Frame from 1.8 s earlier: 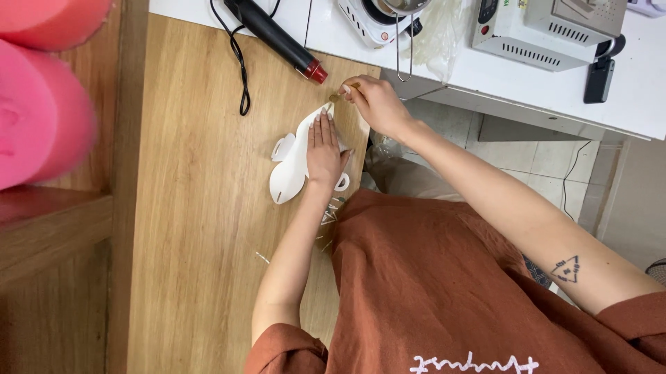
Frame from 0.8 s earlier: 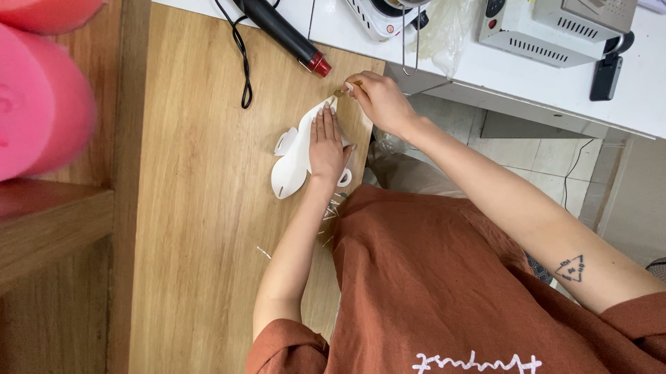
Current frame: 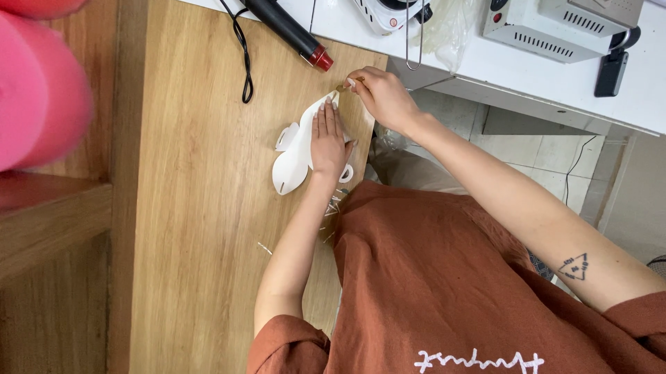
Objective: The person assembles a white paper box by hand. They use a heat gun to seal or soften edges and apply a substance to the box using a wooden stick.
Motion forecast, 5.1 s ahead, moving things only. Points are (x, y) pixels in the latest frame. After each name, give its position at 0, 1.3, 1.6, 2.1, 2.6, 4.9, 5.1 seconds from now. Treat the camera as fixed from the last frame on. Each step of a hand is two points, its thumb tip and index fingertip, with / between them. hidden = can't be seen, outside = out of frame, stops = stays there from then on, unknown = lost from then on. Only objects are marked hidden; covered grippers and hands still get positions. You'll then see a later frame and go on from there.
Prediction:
white petal-shaped paper box with leaf print: (311, 144) (311, 144) (311, 144) (311, 144) (311, 144) (307, 116) (308, 113)
small gold spoon: (357, 81) (385, 63) (425, 51) (460, 3) outside outside outside
left hand: (354, 141)/(332, 105) (345, 115)/(314, 89) (344, 116)/(318, 94) (340, 120)/(312, 95) (366, 135)/(345, 118) (357, 132)/(340, 121) (341, 150)/(331, 121)
right hand: (356, 84)/(349, 80) (397, 66)/(388, 63) (451, 47)/(431, 48) (492, 8)/(469, 5) outside unknown

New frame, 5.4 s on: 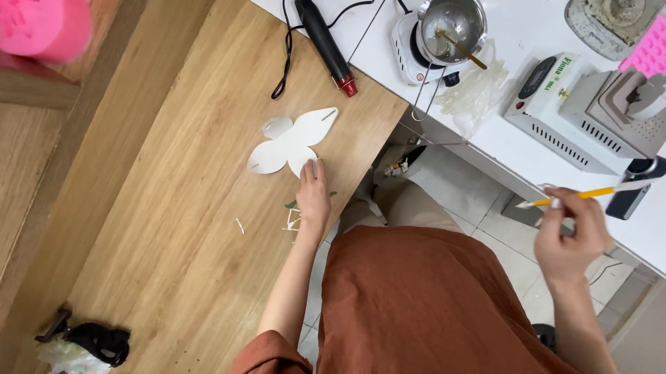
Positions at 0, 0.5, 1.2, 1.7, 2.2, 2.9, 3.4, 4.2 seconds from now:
white petal-shaped paper box with leaf print: (291, 141) (259, 123) stops
yellow sculpting tool with white tips: (588, 193) (424, 197) (390, 143) (380, 132) (374, 137) (370, 141) (388, 141) (489, 83)
left hand: (319, 192)/(319, 161) (319, 159)/(310, 138) (338, 155)/(315, 139) (339, 153)/(315, 138) (339, 154)/(315, 139) (337, 154)/(316, 138) (333, 160)/(317, 138) (396, 94)/(399, 94)
right hand: (560, 197)/(554, 192) (418, 216)/(410, 215) (376, 148)/(382, 145) (370, 135)/(375, 136) (366, 137)/(373, 141) (360, 143)/(368, 146) (377, 147)/(378, 151) (484, 83)/(477, 80)

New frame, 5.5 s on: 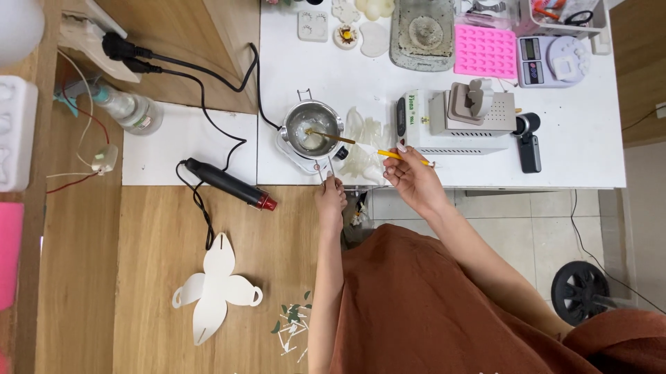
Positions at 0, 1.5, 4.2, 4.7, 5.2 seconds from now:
white petal-shaped paper box with leaf print: (216, 288) (216, 288) (234, 304) (211, 298) (334, 364)
yellow sculpting tool with white tips: (400, 157) (516, 171) hidden (513, 12) (513, 12)
left hand: (330, 173)/(340, 185) (328, 186)/(336, 192) (258, 280)/(269, 268) (254, 273)/(259, 264) (367, 275)/(380, 279)
right hand: (405, 151)/(396, 153) (490, 163)/(481, 162) (502, 28)/(495, 28) (507, 93)/(499, 88) (470, 174)/(476, 125)

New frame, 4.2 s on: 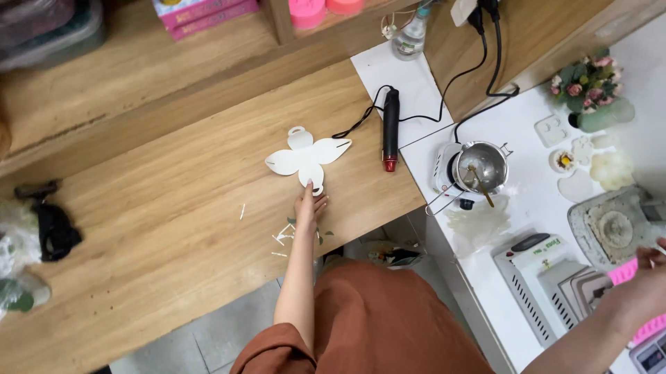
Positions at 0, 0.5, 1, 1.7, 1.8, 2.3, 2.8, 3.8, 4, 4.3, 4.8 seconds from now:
white petal-shaped paper box with leaf print: (306, 158) (306, 141) (433, 166) outside outside outside outside outside outside outside outside
left hand: (309, 181)/(317, 188) (313, 175)/(318, 177) (407, 235)/(414, 244) outside outside outside outside outside outside outside outside
right hand: outside/(665, 244) (642, 264)/(638, 256) (580, 241)/(624, 220) outside outside outside outside outside outside outside outside

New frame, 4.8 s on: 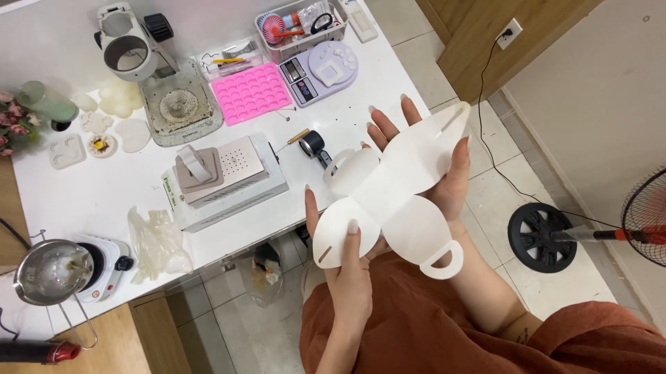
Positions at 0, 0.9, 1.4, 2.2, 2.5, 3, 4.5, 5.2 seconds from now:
white petal-shaped paper box with leaf print: (385, 193) (342, 198) (346, 200) (364, 196) (365, 202) (360, 212) (364, 198) (362, 197)
left hand: (352, 224)/(306, 193) (320, 232)/(269, 212) (329, 226)/(298, 201) (340, 223)/(306, 195) (350, 220)/(307, 191) (357, 218)/(309, 185) (346, 213)/(321, 185) (340, 220)/(320, 192)
right hand: (471, 139)/(407, 109) (425, 233)/(436, 203) (441, 200)/(438, 182) (388, 170)/(393, 126) (389, 179)/(388, 135) (379, 207)/(359, 162) (381, 189)/(377, 144) (391, 179)/(373, 153)

